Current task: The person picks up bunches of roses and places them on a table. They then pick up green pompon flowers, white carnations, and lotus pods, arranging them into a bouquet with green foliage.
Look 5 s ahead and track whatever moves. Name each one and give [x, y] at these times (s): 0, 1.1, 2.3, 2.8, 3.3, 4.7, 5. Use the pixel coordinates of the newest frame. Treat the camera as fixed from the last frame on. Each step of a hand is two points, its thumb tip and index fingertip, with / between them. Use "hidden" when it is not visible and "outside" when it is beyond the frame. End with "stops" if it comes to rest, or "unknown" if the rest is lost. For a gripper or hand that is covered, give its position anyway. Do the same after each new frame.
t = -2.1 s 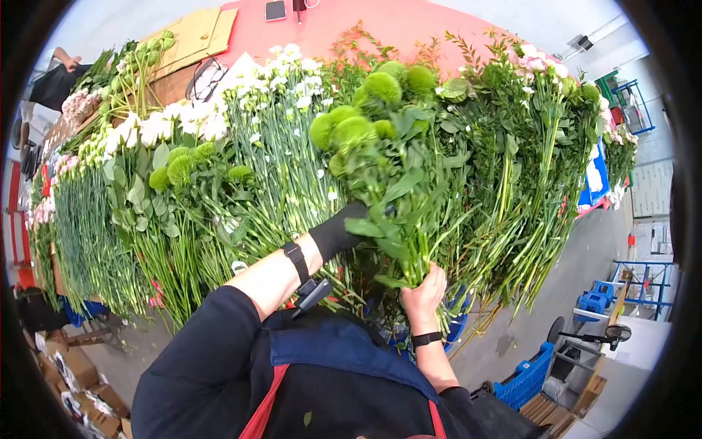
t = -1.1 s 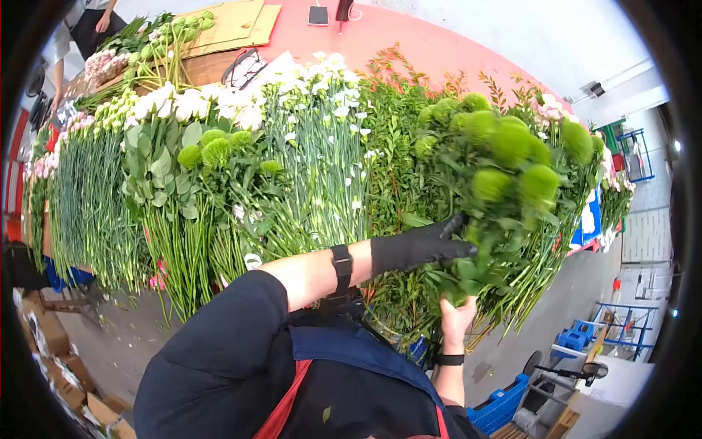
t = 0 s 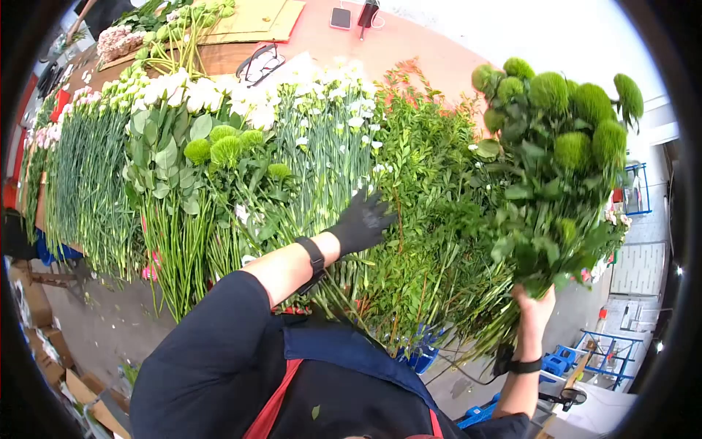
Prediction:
bunch of green pompon flowers: [548, 198] [594, 150] [418, 90] stops
leafy foliage branch: [397, 219] [391, 182] [199, 277] [177, 326] [198, 299] hidden hidden
green pompon stem: hidden hidden [480, 178] [470, 217] [317, 239] [233, 303] [239, 313]
left hand: [390, 240]/[401, 212] [293, 138]/[310, 99] [78, 268]/[61, 244] [111, 252]/[93, 209] [148, 260]/[146, 239] [214, 328]/[227, 319] [213, 337]/[224, 334]
right hand: [518, 286]/[530, 277] [564, 221]/[567, 207] [464, 204]/[466, 208] [457, 263]/[459, 265] [380, 328]/[384, 329] [301, 373]/[305, 356] [315, 357]/[318, 358]

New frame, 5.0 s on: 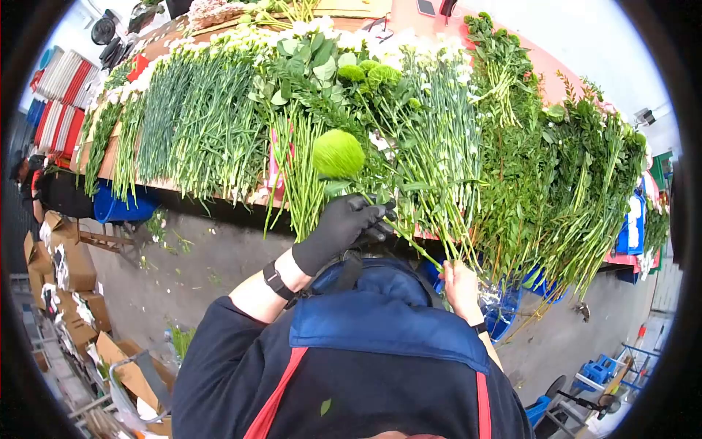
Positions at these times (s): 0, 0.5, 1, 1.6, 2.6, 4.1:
leafy foliage branch: hidden hidden [356, 150] [374, 185] [353, 176] [390, 174]
green pompon stem: [378, 214] [386, 127] [399, 114] [399, 114] [411, 99] [402, 156]
left hand: [381, 204]/[384, 210] [379, 107]/[387, 109] [359, 135]/[343, 151] [358, 155]/[359, 159] [360, 169]/[370, 167] [408, 216]/[399, 208]
right hand: [447, 262]/[447, 267] [451, 232]/[446, 231] [424, 196]/[426, 184] [424, 189]/[427, 186] [444, 195]/[441, 189] [407, 239]/[405, 228]

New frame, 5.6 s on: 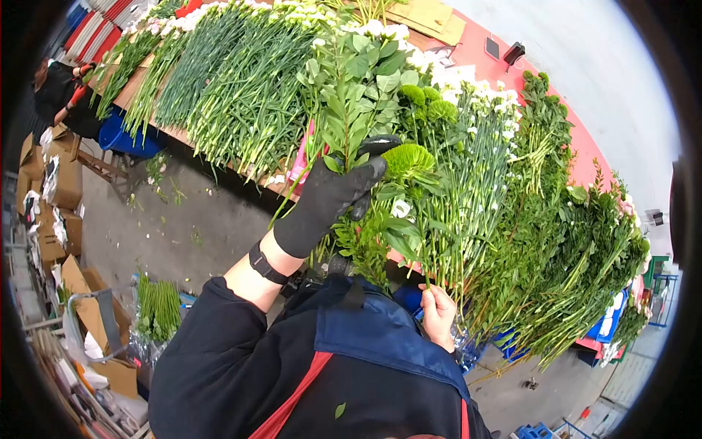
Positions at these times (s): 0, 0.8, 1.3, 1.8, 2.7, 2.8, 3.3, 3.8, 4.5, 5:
leafy foliage branch: [353, 192] [365, 194] [400, 216] [410, 229] [438, 250] [430, 248] [421, 255] [441, 268] [410, 257] [419, 230]
green pompon stem: [412, 225] [414, 235] [430, 253] [499, 287] [446, 296] [444, 296] [450, 304] [448, 378] [441, 349] hidden
left hand: [378, 165]/[385, 155] [394, 175]/[394, 167] [428, 195]/[428, 197] [438, 186]/[447, 188] [475, 235]/[467, 236] [464, 233]/[462, 231] [451, 242]/[447, 238] [469, 248]/[463, 258] [441, 213]/[429, 224] [429, 165]/[437, 183]
right hand: [425, 292]/[421, 286] [426, 296]/[420, 290] [436, 308]/[433, 302] [476, 351]/[471, 346] [434, 352]/[432, 345] [436, 350]/[439, 341] [447, 357]/[445, 353] [438, 405]/[434, 407] [434, 351]/[435, 351] [422, 349]/[420, 351]

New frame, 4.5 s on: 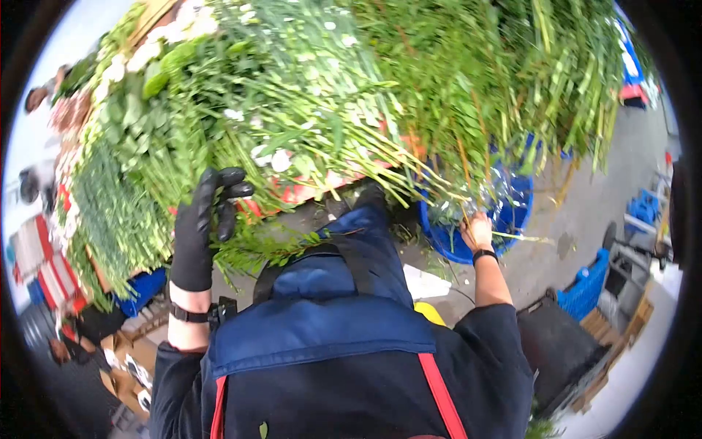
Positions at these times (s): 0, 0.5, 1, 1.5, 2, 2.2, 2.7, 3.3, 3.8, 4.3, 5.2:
leafy foliage branch: [236, 236] [187, 227] [191, 228] [180, 232] [203, 224] [175, 247] [143, 254] [203, 244] [199, 223] [191, 204] [202, 247]
green pompon stem: hidden hidden [242, 84] [164, 198] [173, 193] [161, 197] [120, 237] [168, 229] [158, 213] [151, 195] [162, 233]
white spray carnation stem: hidden hidden hidden hidden hidden hidden hidden hidden [323, 26] outside [172, 198]
left hand: [206, 172]/[236, 176] [126, 186]/[168, 163] [142, 208]/[180, 179] [144, 215]/[164, 184] [176, 219]/[182, 186] [139, 234]/[160, 196] [110, 239]/[121, 208] [193, 222]/[210, 196] [169, 189]/[199, 165] [168, 168]/[202, 143] [184, 229]/[207, 201]
right hand: [466, 224]/[469, 223] [423, 258]/[427, 258] [292, 115]/[299, 108] [264, 212]/[256, 196] [304, 240]/[298, 238] [323, 224]/[316, 223] [390, 217]/[375, 181] [265, 240]/[276, 236] [324, 43]/[337, 40] [348, 31]/[360, 36] [294, 232]/[293, 223]

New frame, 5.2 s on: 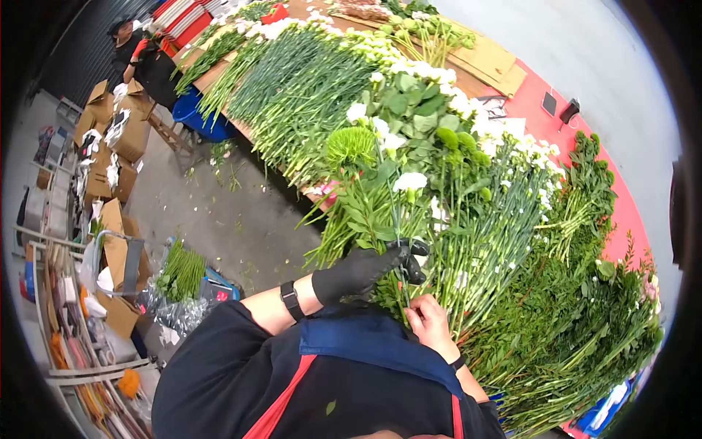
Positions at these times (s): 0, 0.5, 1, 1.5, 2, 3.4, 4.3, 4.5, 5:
leafy foliage branch: [382, 263] [209, 241] [169, 224] [195, 154] [236, 122] [231, 87] [212, 103] [208, 105] [191, 102]
green pompon stem: [373, 219] [193, 209] [150, 201] [190, 129] [239, 95] [236, 71] hidden hidden hidden
white spray carnation stem: [395, 214] [208, 202] [158, 192] [199, 118] [251, 88] [249, 50] hidden hidden hidden
white rose with leafy stem: hidden hidden [369, 137] [389, 131] [354, 125] [244, 72] [220, 72] [215, 74] [193, 76]
pale green carnation stem: hidden hidden hidden hidden hidden hidden [250, 76] [227, 74] [197, 76]
left hand: [399, 252]/[414, 254] [217, 227]/[237, 229] [164, 201]/[179, 200] [202, 133]/[218, 139] [249, 102]/[263, 113] [228, 105]/[239, 89] [219, 99]/[227, 84] [214, 103]/[220, 88] [200, 86]/[198, 92]
right hand: [405, 311]/[412, 310] [331, 217]/[338, 222] [365, 165]/[375, 171] [370, 168]/[374, 170] [342, 158]/[350, 159] [231, 121]/[235, 117] [234, 108]/[238, 110] [211, 105]/[216, 105] [279, 74]/[281, 80]

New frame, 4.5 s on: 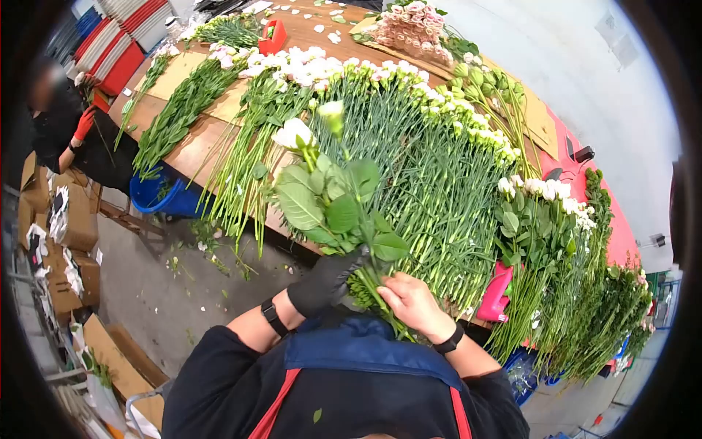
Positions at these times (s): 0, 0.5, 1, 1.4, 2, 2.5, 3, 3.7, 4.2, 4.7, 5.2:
leafy foliage branch: [360, 285] [280, 268] [307, 247] [373, 223] hidden hidden [298, 219] [175, 248] [159, 245] hidden hidden
white rose with leafy stem: [329, 209] [236, 197] [276, 164] [335, 133] [331, 140] [338, 129] [264, 139] [159, 188] [139, 196] [119, 202] [118, 200]
pale green carnation stem: [360, 209] [242, 193] [284, 159] [343, 126] [330, 140] [338, 129] [275, 129] [166, 177] [147, 186] [131, 194] [127, 188]
pale pink carnation stem: hidden [387, 167] [431, 169] [375, 156] [337, 139] [345, 127] [284, 125] [169, 173] hidden hidden hidden
green lotus pod on long stem: hidden hidden hidden hidden [521, 121] [523, 70] [371, 117] [208, 196] [170, 211] [167, 230] [110, 217]
left hand: [360, 273]/[372, 248] [271, 222]/[277, 240] [310, 196]/[324, 208] [371, 185]/[381, 182] [368, 192]/[366, 183] [368, 168]/[375, 179] [302, 175]/[308, 189] [176, 214]/[193, 215] [160, 219]/[173, 215] [151, 237]/[161, 230] [150, 247]/[162, 238]
right hand: [383, 292]/[385, 286] [383, 169]/[386, 178] [426, 178]/[429, 173] [400, 226]/[401, 216] [522, 133]/[522, 136] [535, 105]/[535, 110] [424, 212]/[423, 213] [231, 274]/[232, 269] [214, 266]/[214, 260] [209, 259]/[209, 248] [71, 192]/[77, 178]

